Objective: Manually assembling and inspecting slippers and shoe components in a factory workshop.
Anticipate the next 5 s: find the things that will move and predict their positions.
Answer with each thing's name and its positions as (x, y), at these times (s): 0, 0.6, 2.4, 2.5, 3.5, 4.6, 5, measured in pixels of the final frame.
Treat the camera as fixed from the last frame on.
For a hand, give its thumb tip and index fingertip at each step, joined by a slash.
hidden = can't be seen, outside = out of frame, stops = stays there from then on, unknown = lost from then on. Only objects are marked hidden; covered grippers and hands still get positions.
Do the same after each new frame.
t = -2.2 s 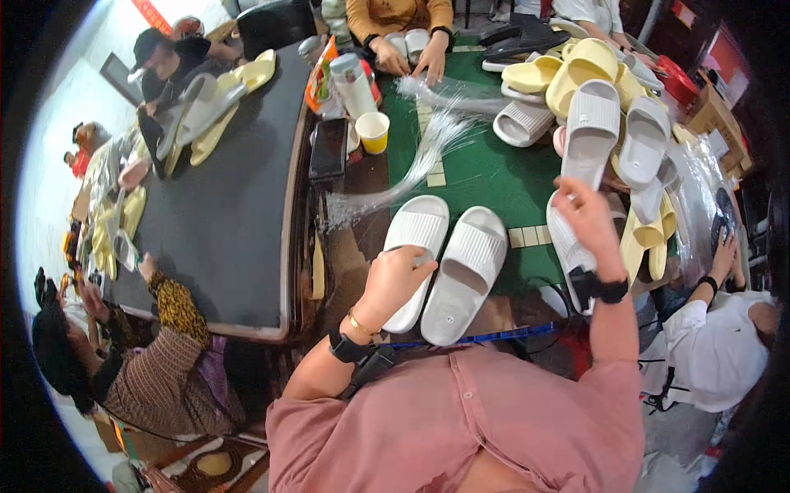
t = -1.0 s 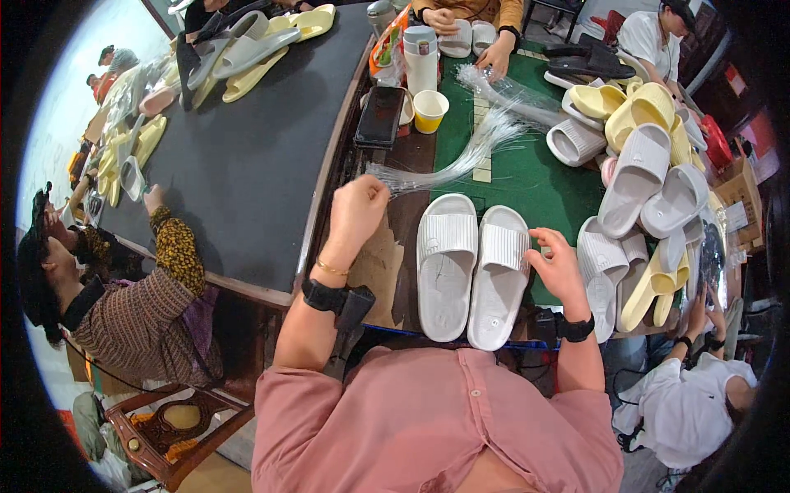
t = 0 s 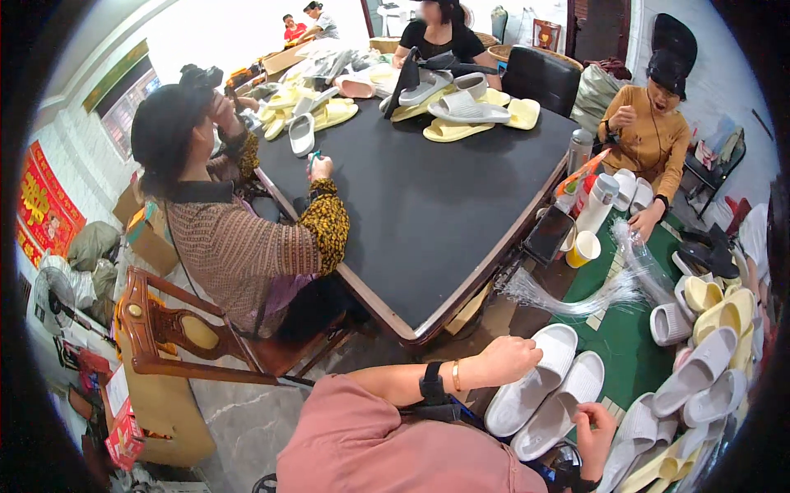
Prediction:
thin clear plastic tie: (543, 355) (554, 384) (549, 375) (550, 374) (549, 365) (582, 346) (597, 344)
left hand: (529, 365)/(526, 361) (533, 376)/(544, 366) (536, 355)/(539, 348) (539, 344)/(540, 339) (539, 327)/(528, 320) (550, 326)/(547, 325) (587, 337)/(584, 335)
right hand: (582, 415)/(584, 403) (568, 410)/(568, 410) (556, 416)/(563, 403) (557, 416)/(563, 403) (552, 419)/(562, 401) (606, 383)/(611, 388) (615, 345)/(614, 351)

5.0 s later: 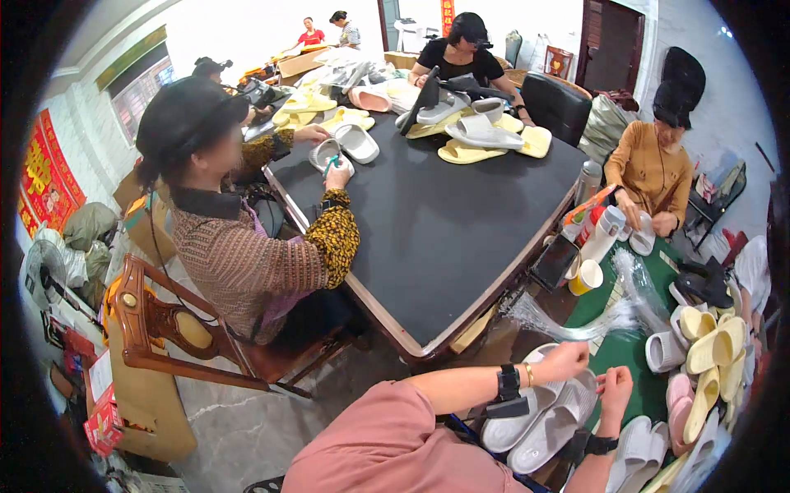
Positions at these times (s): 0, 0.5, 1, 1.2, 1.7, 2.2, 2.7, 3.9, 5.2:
thin clear plastic tie: (594, 369) (588, 371) (587, 372) (588, 372) (588, 372) (588, 373) (588, 372) (586, 369) (578, 368)
left hand: (585, 361)/(582, 359) (585, 370)/(582, 368) (584, 373)/(581, 371) (584, 373)/(582, 372) (584, 374)/(582, 372) (583, 372)/(581, 370) (584, 373)/(581, 371) (582, 365)/(577, 366) (570, 369)/(574, 366)
right hand: (611, 370)/(609, 375) (586, 376)/(583, 376) (587, 377)/(585, 379) (588, 377)/(585, 380) (588, 378)/(585, 381) (588, 377)/(586, 380) (588, 377)/(586, 381) (587, 377)/(586, 380) (578, 375)/(578, 374)

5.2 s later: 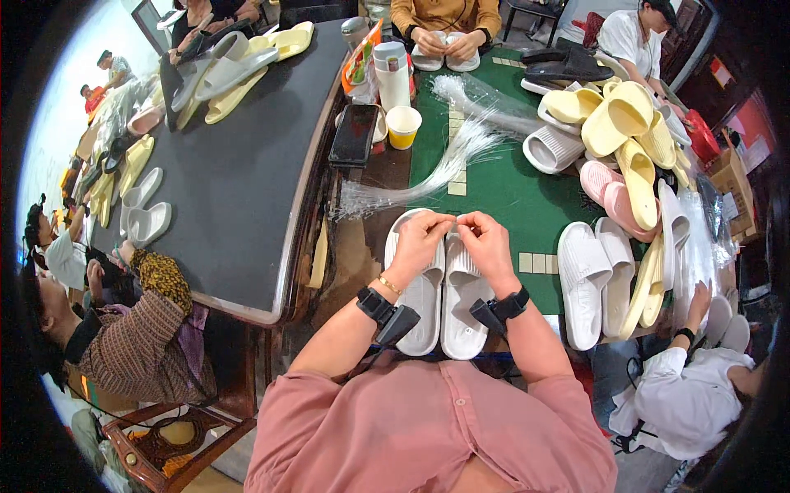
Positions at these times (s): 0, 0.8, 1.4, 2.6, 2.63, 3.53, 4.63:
left hand: (448, 225)/(451, 219) (446, 221)/(447, 221) (458, 226)/(456, 223) (459, 228)/(454, 226) (459, 229)/(454, 226) (457, 233)/(450, 235) (379, 184)/(381, 184)
right hand: (461, 226)/(461, 224) (461, 224)/(461, 221) (468, 228)/(468, 220) (469, 227)/(469, 226) (469, 228)/(469, 226) (464, 232)/(466, 230) (488, 245)/(490, 243)

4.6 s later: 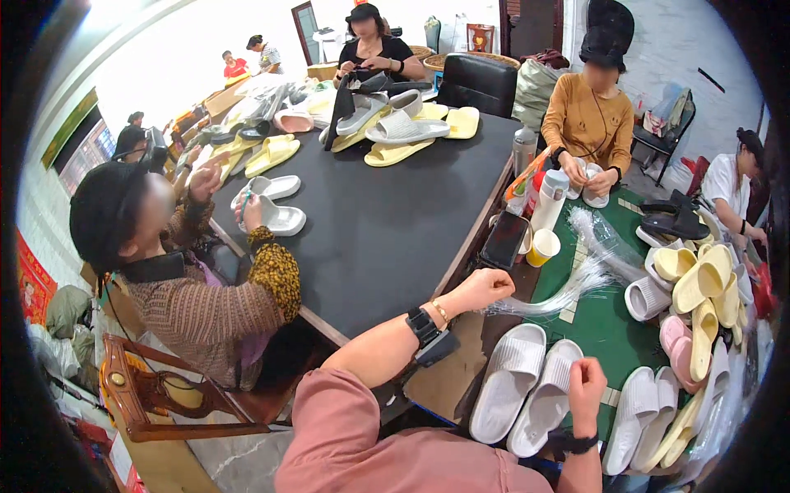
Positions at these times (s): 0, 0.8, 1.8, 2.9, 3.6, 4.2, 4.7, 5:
light grey ribbed slipper (left foot): (509, 382) (501, 371) (696, 323) stops
light grey ribbed slipper (right foot): (547, 398) (550, 382) (717, 351) hidden hidden hidden hidden hidden
left hand: (510, 290)/(510, 290) (487, 327)/(492, 317) (503, 311)/(506, 304) (505, 289)/(506, 287) (489, 323)/(500, 309) (487, 328)/(498, 314) (493, 332)/(495, 323) (490, 337)/(498, 323)
right hand: (575, 368)/(577, 367) (522, 379)/(528, 392) (607, 368)/(607, 373) (529, 326)/(532, 311) (460, 353)/(446, 322) (469, 355)/(449, 325) (520, 327)/(525, 310) (570, 343)/(573, 336)

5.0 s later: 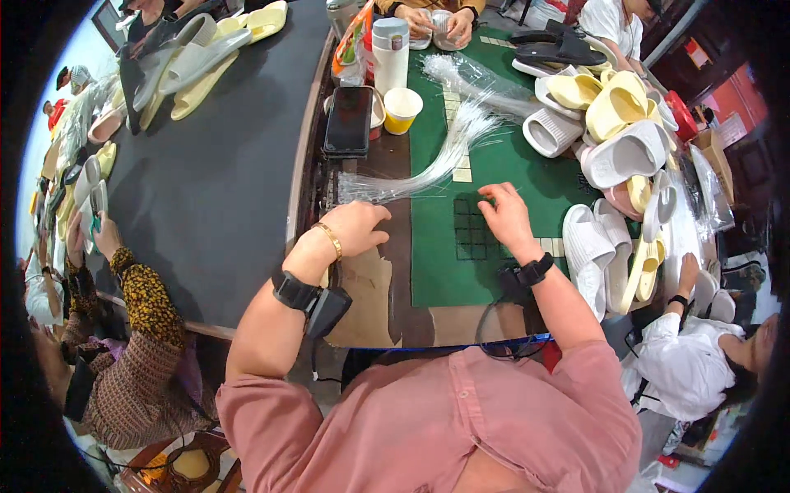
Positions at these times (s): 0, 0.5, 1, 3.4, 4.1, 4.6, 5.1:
light grey ribbed slipper (left foot): hidden hidden hidden (214, 123) (193, 135) (306, 216) (381, 250)
light grey ribbed slipper (right foot): hidden hidden hidden (157, 163) (155, 166) (368, 175) (403, 310)
left hand: (384, 236)/(386, 215) (396, 232)/(390, 197) (390, 233)/(386, 196) (191, 144)/(196, 148) (177, 145)/(151, 153) (215, 195)/(204, 147) (361, 226)/(359, 198)
right hand: (480, 205)/(480, 196) (482, 200)/(486, 197) (540, 216)/(543, 217) unknown

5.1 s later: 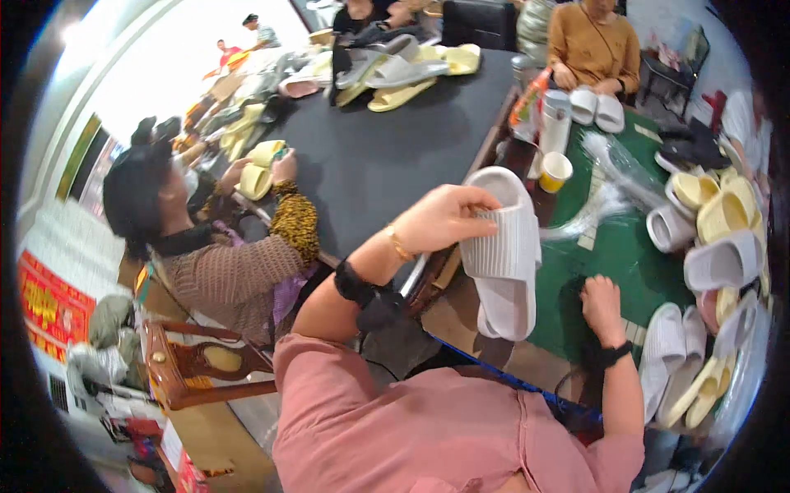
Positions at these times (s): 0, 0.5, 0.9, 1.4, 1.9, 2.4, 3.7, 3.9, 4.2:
light grey ribbed slipper (left foot): (500, 253) (519, 265) (544, 286) (520, 297) (529, 311) stops
light grey ribbed slipper (right foot): (496, 296) (558, 264) (588, 300) (587, 313) stops
thin clear plastic tie: hidden hidden hidden hidden hidden (594, 307) (549, 332) (561, 313) (578, 296)
left hand: (493, 230)/(499, 213) (523, 245)/(526, 227) (549, 257)/(550, 241) (525, 276)/(532, 237) (528, 301)/(543, 274) (579, 311)/(582, 304) (516, 336)/(525, 334) (531, 318)/(541, 314) (533, 296)/(541, 285)
right hand: (587, 293)/(591, 291) (618, 288)/(621, 271) (611, 309)/(609, 318) (628, 306)/(633, 300) (622, 299)/(621, 294) (617, 304)/(611, 287) (567, 349)/(566, 340) (573, 337)/(574, 323) (610, 315)/(612, 304)

